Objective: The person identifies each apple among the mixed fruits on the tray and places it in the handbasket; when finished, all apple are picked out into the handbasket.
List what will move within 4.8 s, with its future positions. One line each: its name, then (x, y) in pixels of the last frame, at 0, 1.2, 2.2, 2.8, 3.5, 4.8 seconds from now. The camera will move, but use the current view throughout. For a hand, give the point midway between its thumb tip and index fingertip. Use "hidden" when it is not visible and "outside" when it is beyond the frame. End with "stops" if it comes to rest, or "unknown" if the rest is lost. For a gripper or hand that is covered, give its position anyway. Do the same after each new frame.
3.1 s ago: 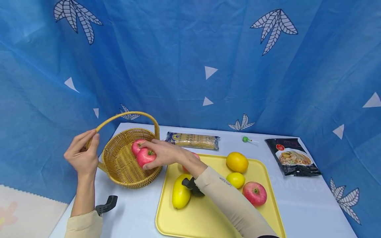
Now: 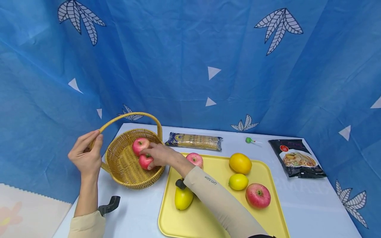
right hand: (141, 163) (142, 156) (143, 155) (149, 164) (176, 175) (240, 178)

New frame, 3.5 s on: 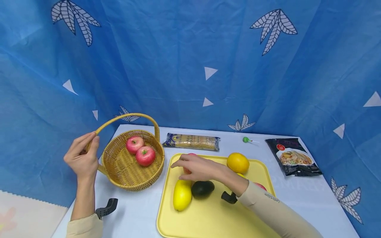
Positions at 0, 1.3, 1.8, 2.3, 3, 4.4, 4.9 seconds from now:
red apple: (261, 186) (261, 186) (261, 186) (261, 186) (255, 195) stops
right hand: (174, 176) (238, 178) (245, 182) (244, 187) (251, 198) stops

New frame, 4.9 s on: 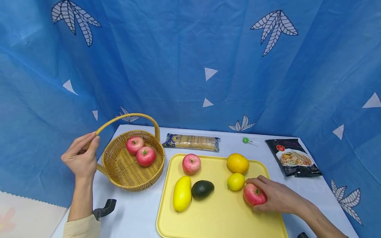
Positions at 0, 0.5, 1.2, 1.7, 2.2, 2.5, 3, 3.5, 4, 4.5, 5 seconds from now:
red apple: (255, 194) (254, 192) (253, 189) (252, 183) (249, 182) (246, 180) (240, 176) (233, 174) (226, 174) (221, 174) (217, 175)
right hand: (249, 199) (249, 196) (246, 193) (247, 187) (244, 186) (241, 184) (235, 180) (229, 178) (222, 177) (217, 178) (212, 178)

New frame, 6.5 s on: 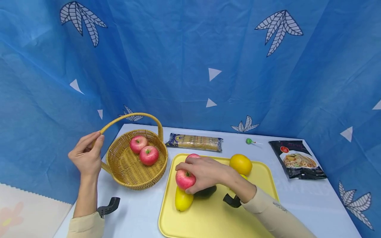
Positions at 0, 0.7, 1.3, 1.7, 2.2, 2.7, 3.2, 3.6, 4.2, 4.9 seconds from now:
red apple: (186, 178) (167, 177) (156, 171) (150, 169) (145, 168) (146, 169) (147, 166) (148, 166) (148, 165) (147, 162)
right hand: (179, 183) (161, 183) (149, 176) (143, 173) (137, 172) (138, 173) (140, 169) (141, 170) (142, 169) (142, 164)

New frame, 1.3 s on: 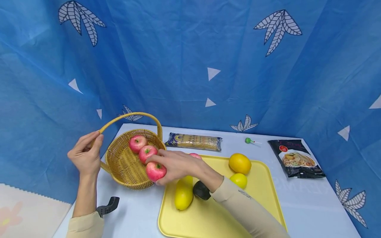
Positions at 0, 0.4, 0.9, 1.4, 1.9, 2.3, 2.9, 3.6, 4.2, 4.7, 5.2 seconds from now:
red apple: (156, 171) (150, 169) (145, 168) (145, 169) (147, 166) (148, 166) (148, 165) (147, 162) (148, 159) stops
right hand: (149, 175) (143, 173) (137, 171) (138, 172) (139, 169) (141, 169) (141, 168) (142, 163) (143, 161) (146, 159) (149, 154)

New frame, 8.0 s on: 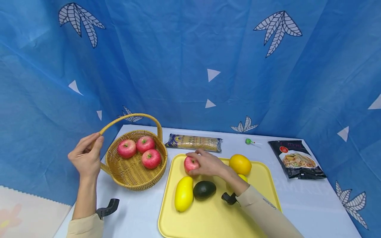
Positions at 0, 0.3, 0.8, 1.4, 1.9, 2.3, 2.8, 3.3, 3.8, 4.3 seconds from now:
pinkish red apple: (192, 165) (192, 165) (192, 166) (192, 165) (192, 165) (192, 165) (191, 163) (186, 160) (178, 160) (169, 161)
right hand: (187, 165) (186, 165) (187, 166) (187, 165) (187, 165) (187, 165) (186, 162) (180, 159) (172, 160) (162, 162)

